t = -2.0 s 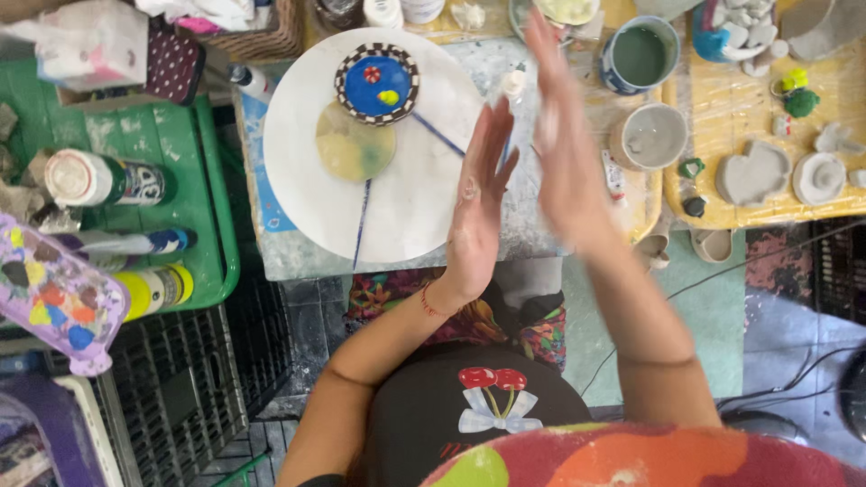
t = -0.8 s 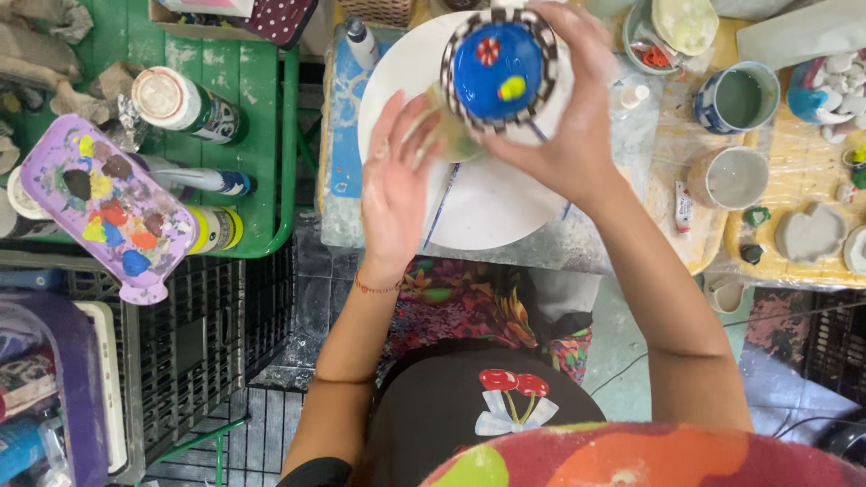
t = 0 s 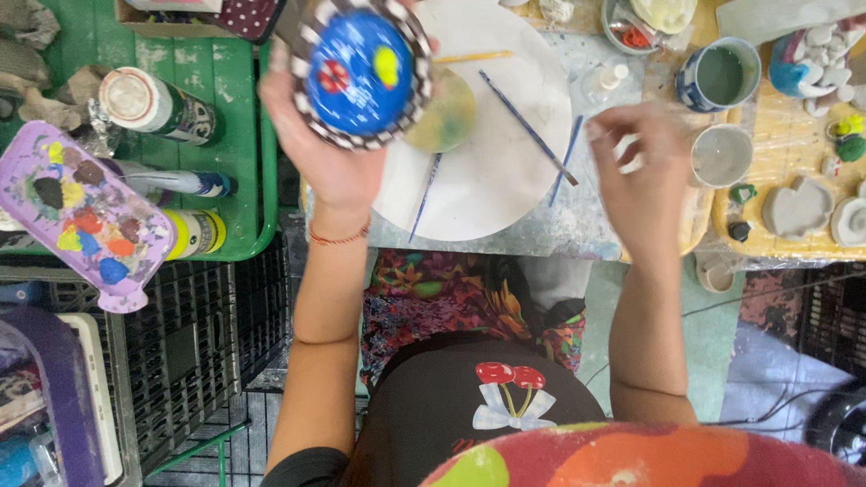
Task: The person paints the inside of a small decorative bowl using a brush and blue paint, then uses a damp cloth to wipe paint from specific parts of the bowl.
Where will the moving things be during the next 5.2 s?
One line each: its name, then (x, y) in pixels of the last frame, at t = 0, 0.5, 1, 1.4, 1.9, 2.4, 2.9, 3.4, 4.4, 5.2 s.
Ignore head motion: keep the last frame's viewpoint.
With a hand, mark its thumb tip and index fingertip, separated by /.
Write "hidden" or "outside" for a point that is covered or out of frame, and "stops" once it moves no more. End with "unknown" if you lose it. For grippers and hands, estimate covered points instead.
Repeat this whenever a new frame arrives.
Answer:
checkered bowl with blue interior: (361, 72) (293, 32) outside outside outside outside outside outside outside (466, 2)
thin blue paintbrush: (566, 160) (566, 160) (566, 160) (566, 160) (566, 160) (656, 122) (777, 71) hidden outside (534, 117)
right hand: (586, 132)/(599, 123) (480, 141)/(479, 132) (453, 207)/(434, 194) (630, 208)/(655, 200) (590, 188)/(610, 178) (593, 195)/(608, 190) (705, 121)/(676, 127) (797, 38)/outside outside (515, 123)/(587, 133)

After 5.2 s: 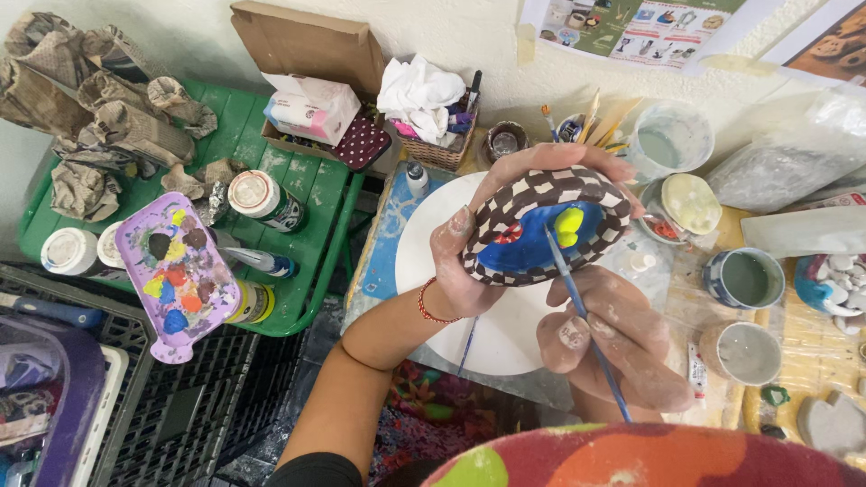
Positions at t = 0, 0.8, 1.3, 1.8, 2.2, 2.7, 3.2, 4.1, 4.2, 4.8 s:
thin blue paintbrush: (586, 325) (588, 326) (590, 324) (591, 331) (595, 328) (600, 328) stops
left hand: (451, 212)/(573, 167) (453, 213)/(575, 163) (451, 214)/(574, 162) (445, 213)/(572, 160) (447, 207)/(571, 156) (446, 207)/(569, 154) (445, 207)/(570, 155) (444, 200)/(570, 153) (442, 201)/(569, 153) (440, 209)/(553, 147)
right hand: (566, 307)/(620, 332) (566, 304)/(610, 307) (568, 303)/(610, 302) (564, 308)/(618, 308) (569, 302)/(622, 307) (576, 302)/(629, 303) stops

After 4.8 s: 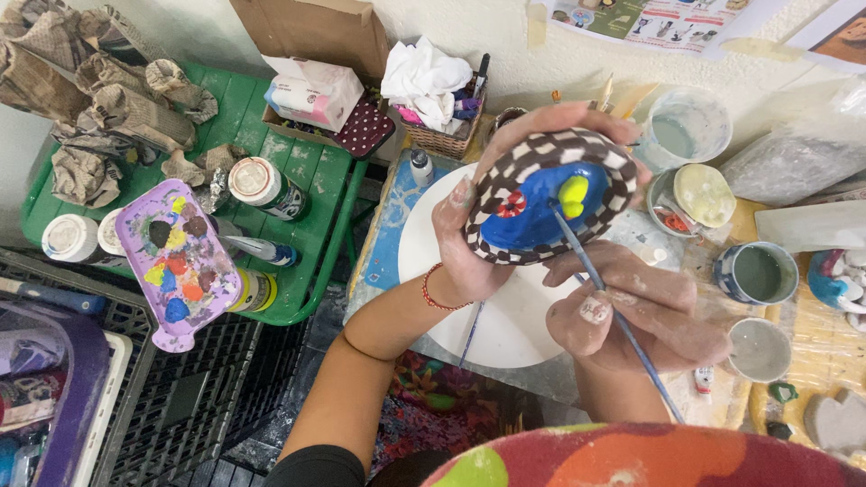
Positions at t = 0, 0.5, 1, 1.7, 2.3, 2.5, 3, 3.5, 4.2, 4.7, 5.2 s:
checkered bowl with blue interior: (549, 198) (535, 187) (533, 189) (528, 193) (522, 196) (522, 196) (522, 198) (523, 197) (523, 197) (524, 197) (468, 141)
thin blue paintbrush: (617, 315) (591, 306) (590, 305) (587, 309) (589, 313) (598, 317) (616, 305) (620, 307) (623, 306) (629, 311) (674, 230)
left hand: (446, 191)/(569, 124) (413, 217)/(511, 131) (407, 217)/(509, 142) (405, 221)/(503, 150) (401, 223)/(501, 154) (402, 219)/(500, 153) (398, 230)/(500, 155) (399, 221)/(502, 153) (406, 214)/(505, 154) (413, 205)/(505, 151) (379, 148)/(431, 84)
right hand: (593, 287)/(646, 291) (560, 283)/(606, 286) (559, 280)/(593, 279) (552, 283)/(588, 283) (551, 285)/(605, 292) (570, 291)/(632, 300) (590, 276)/(646, 284) (592, 277)/(650, 289) (596, 268)/(649, 279) (606, 281)/(660, 289) (668, 216)/(667, 227)

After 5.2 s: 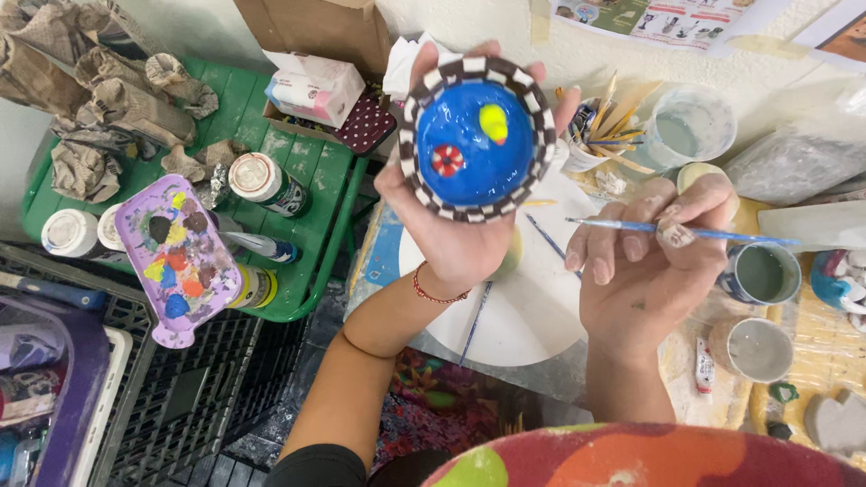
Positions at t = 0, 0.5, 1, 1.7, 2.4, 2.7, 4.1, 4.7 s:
checkered bowl with blue interior: (476, 139) (457, 110) (442, 119) (449, 122) (554, 200) (565, 208) stops
thin blue paintbrush: (683, 231) (634, 271) (610, 270) (635, 279) (589, 318) (575, 317) stops
left hand: (387, 145)/(439, 81) (395, 106)/(444, 50) (374, 106)/(425, 32) (358, 114)/(441, 48) (441, 179)/(585, 112) (451, 183)/(594, 130) (458, 188)/(597, 143) (455, 190)/(601, 139)
right hand: (677, 218)/(676, 228) (596, 247)/(621, 241) (569, 258)/(595, 245) (602, 288)/(630, 257) (566, 314)/(592, 308) (556, 312)/(575, 304) (553, 328)/(586, 314) (551, 321)/(597, 308)

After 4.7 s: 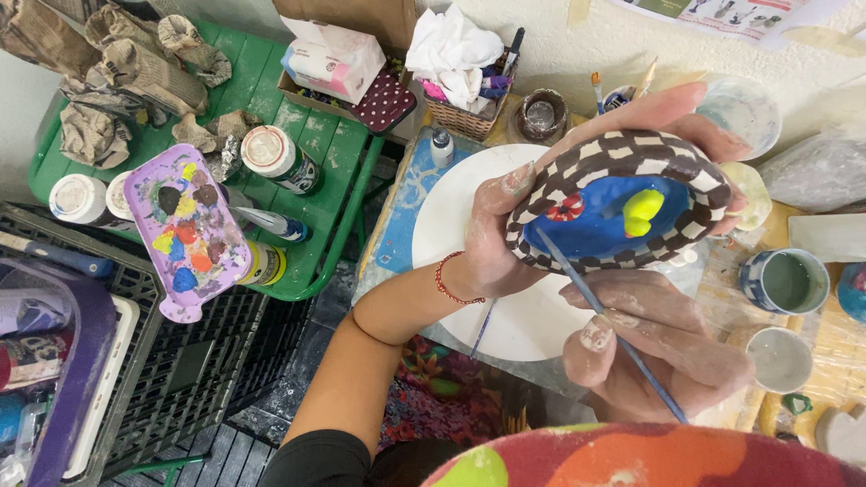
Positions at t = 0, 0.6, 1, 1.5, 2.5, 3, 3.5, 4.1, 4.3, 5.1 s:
checkered bowl with blue interior: (618, 203) (619, 206) (616, 203) (613, 197) (616, 191) (545, 136) (537, 129) (536, 135) (565, 158) (607, 189)
thin blue paintbrush: (610, 325) (622, 327) (642, 334) (698, 336) (696, 323) (691, 324) (675, 323) (698, 351) (702, 330) (689, 336)
left hand: (500, 176)/(662, 124) (502, 181)/(667, 128) (496, 175)/(670, 121) (498, 165)/(665, 113) (502, 163)/(661, 109) (439, 102)/(547, 49) (558, 217)/(457, 100) (417, 100)/(550, 25) (443, 130)/(582, 50) (490, 177)/(649, 108)
right hand: (586, 322)/(637, 311) (595, 311)/(647, 299) (610, 323)/(678, 314) (664, 301)/(717, 297) (659, 281)/(707, 276) (654, 302)/(715, 291) (621, 295)/(671, 283) (640, 323)/(660, 307) (691, 320)/(709, 304) (628, 296)/(638, 276)

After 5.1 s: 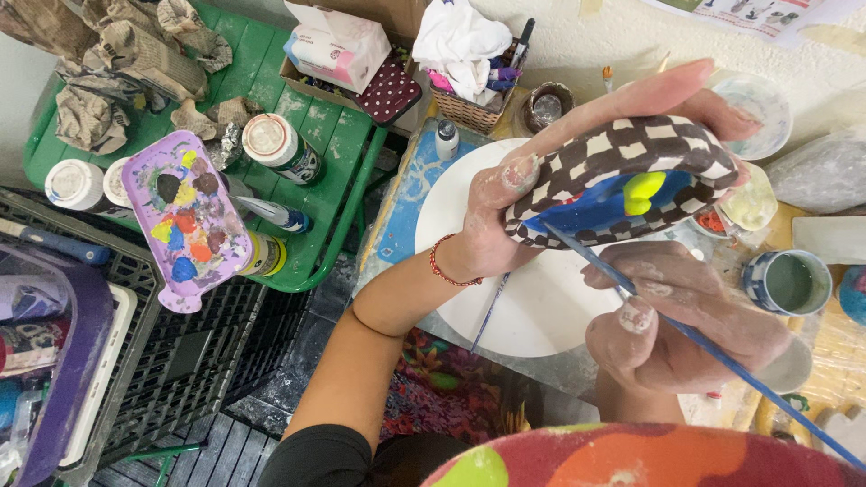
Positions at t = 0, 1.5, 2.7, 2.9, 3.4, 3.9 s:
checkered bowl with blue interior: (620, 184) (618, 183) (617, 177) (610, 168) (541, 103) (533, 105)
thin blue paintbrush: (697, 338) (697, 341) (689, 340) (717, 325) (691, 293) (676, 315)
left hand: (498, 169)/(667, 99) (496, 171)/(660, 108) (502, 161)/(656, 96) (491, 133)/(645, 72) (438, 88)/(522, 61) (430, 86)/(523, 52)
right hand: (635, 295)/(646, 275) (620, 298)/(639, 282) (676, 298)/(691, 306) (697, 302)/(723, 295) (656, 285)/(664, 265) (627, 286)/(634, 271)

